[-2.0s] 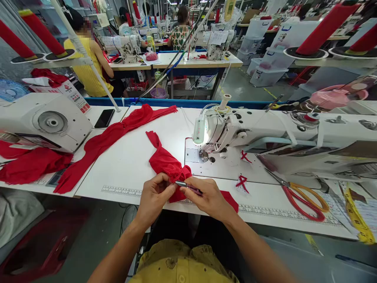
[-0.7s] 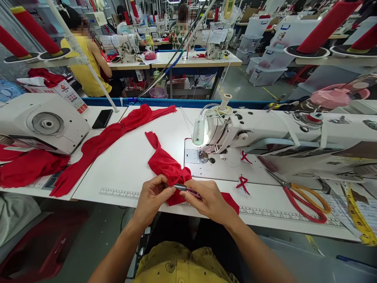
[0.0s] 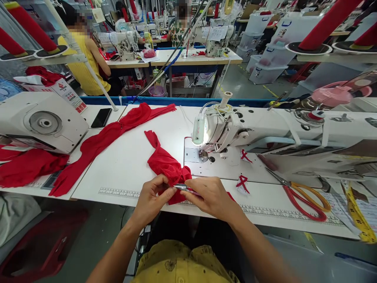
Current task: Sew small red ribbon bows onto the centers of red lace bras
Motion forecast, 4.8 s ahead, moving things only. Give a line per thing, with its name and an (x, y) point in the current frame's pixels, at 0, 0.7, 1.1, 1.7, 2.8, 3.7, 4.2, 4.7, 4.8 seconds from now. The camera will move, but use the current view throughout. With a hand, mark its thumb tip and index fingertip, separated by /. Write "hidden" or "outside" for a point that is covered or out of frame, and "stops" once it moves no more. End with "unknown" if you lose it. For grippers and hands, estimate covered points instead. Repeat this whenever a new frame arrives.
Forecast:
small thread snips: (186, 189) (187, 188) (188, 189) (189, 191) (191, 192) (191, 192) (191, 193) (191, 181) (198, 181)
left hand: (177, 187)/(173, 190) (178, 188)/(176, 189) (179, 189)/(177, 191) (179, 191)/(179, 190) (180, 192)/(181, 190) (182, 192)/(186, 186) (182, 194)/(186, 186) (172, 179)/(170, 183) (173, 177)/(169, 181)
right hand: (183, 191)/(188, 192) (185, 191)/(188, 190) (184, 191)/(188, 192) (185, 196)/(188, 195) (187, 195)/(193, 198) (189, 195)/(195, 197) (189, 195)/(195, 199) (187, 186)/(189, 186) (189, 183)/(185, 180)

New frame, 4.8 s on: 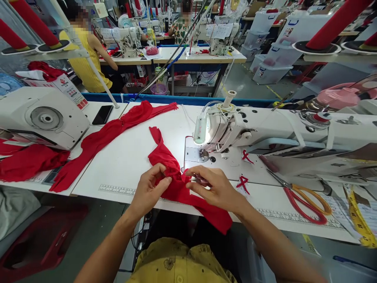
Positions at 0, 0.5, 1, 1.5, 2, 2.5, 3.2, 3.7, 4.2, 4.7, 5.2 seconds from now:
small thread snips: (197, 181) (188, 184) (193, 178) (187, 183) stops
left hand: (173, 176)/(169, 180) (177, 176)/(174, 180) (178, 180)/(174, 183) (177, 176)/(173, 180) (179, 177)/(175, 182) (179, 178)/(175, 184) (179, 179)/(175, 185) stops
right hand: (188, 182)/(185, 179) (190, 177)/(180, 176) (184, 179)/(185, 181) (185, 188)/(191, 192) (186, 185)/(190, 191) (185, 186)/(189, 189) (186, 186)/(190, 191) (185, 187)/(190, 191) (186, 186)/(192, 192) (187, 186)/(194, 194) (188, 186)/(196, 194)

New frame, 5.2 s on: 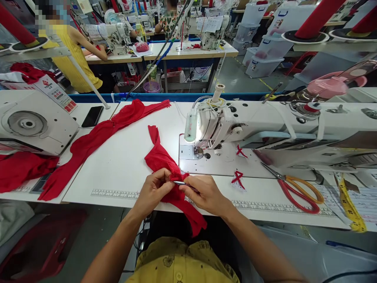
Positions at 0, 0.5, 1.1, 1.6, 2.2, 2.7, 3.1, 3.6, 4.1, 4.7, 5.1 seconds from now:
red lace bra: (173, 184) (177, 180) (185, 185) (199, 212) (196, 173) (195, 174) (194, 173) (193, 172) (194, 173) (194, 172) (192, 170)
small thread snips: (183, 184) (195, 181) (235, 186) (287, 191) (213, 181) (205, 180) (205, 179) (202, 179) (205, 179) (206, 176) (204, 177)
left hand: (175, 180)/(171, 185) (178, 176)/(179, 177) (186, 165)/(183, 173) unknown
right hand: (182, 186)/(190, 193) (182, 183)/(183, 182) (175, 201)/(183, 191) (245, 195)/(243, 197) (220, 176)/(207, 165) (208, 176)/(197, 173) (207, 175)/(197, 171) (208, 177)/(194, 170) (213, 176)/(199, 169) (211, 173)/(197, 168) (199, 176)/(197, 167)

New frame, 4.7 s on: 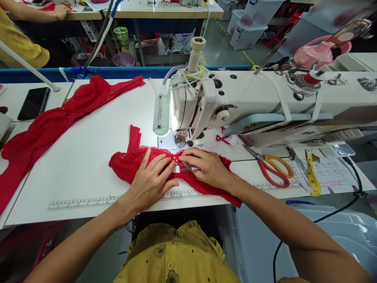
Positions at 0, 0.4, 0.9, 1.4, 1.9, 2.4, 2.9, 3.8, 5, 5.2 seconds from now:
red lace bra: (175, 165) (173, 162) (173, 161) (173, 161) (174, 163) (152, 179) (141, 195) (142, 194) (146, 195) (147, 194)
small thread snips: (188, 167) (186, 168) (186, 168) (185, 167) (192, 158) (157, 209) (176, 178) (170, 174) (167, 190) (167, 189)
left hand: (178, 179)/(177, 163) (166, 168)/(172, 163) (168, 168)/(173, 161) (168, 168)/(174, 161) (168, 168)/(173, 165) (162, 183)/(157, 180) (149, 188)/(151, 183) (152, 182)/(151, 185) (154, 183)/(154, 183) (155, 182)/(154, 183)
right hand: (193, 163)/(178, 159) (180, 168)/(178, 158) (181, 168)/(179, 158) (181, 167)/(179, 158) (196, 155)/(191, 149) (165, 203)/(158, 198) (162, 180)/(160, 173) (157, 179)/(160, 179) (164, 191)/(165, 187) (164, 190)/(165, 186)

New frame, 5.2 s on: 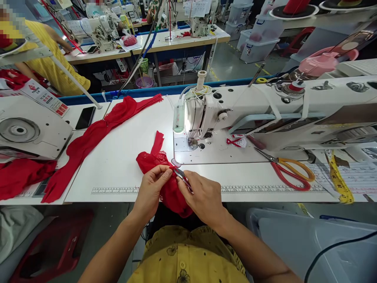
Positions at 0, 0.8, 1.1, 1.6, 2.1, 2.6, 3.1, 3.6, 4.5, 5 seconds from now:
red lace bra: (167, 180) (167, 179) (167, 179) (167, 178) (168, 178) (168, 180) (168, 180) (150, 193) (156, 193) (157, 192)
small thread snips: (183, 178) (179, 175) (179, 174) (179, 174) (186, 169) (185, 173) (190, 166) (178, 162) (187, 172) (182, 165)
left hand: (174, 169)/(173, 172) (173, 170)/(173, 173) (175, 170)/(174, 172) (173, 169)/(174, 173) (171, 170)/(172, 174) (173, 173)/(174, 177) (173, 173)/(175, 176) (153, 174)/(156, 173) (166, 172)/(167, 175) (170, 173)/(168, 177)
right hand: (181, 178)/(181, 176) (180, 177)/(182, 174) (183, 176)/(183, 174) (181, 177)/(184, 178) (182, 175)/(182, 175) (179, 175)/(177, 176) (178, 170)/(178, 171) (159, 173)/(166, 173) (170, 171)/(170, 172) (170, 171)/(175, 174)

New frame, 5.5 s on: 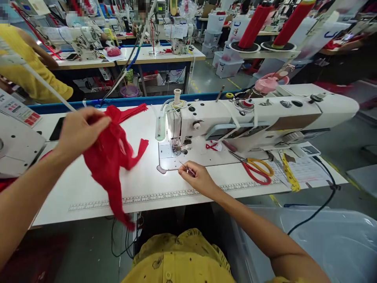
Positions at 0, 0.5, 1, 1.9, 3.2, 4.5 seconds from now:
red lace bra: (110, 155) (146, 142) (147, 143) (148, 144) (146, 142) (145, 138)
small thread snips: (189, 171) (205, 164) (205, 160) (204, 154) (204, 154) hidden
left hand: (109, 118)/(106, 120) (170, 155)/(169, 159) (173, 155)/(173, 156) (167, 160)/(172, 161) (166, 155)/(173, 156) (166, 152)/(171, 150)
right hand: (180, 171)/(181, 175) (203, 163)/(202, 162) (189, 158)/(189, 155) (176, 164)/(173, 156) (179, 161)/(174, 154) (191, 148)/(187, 150)

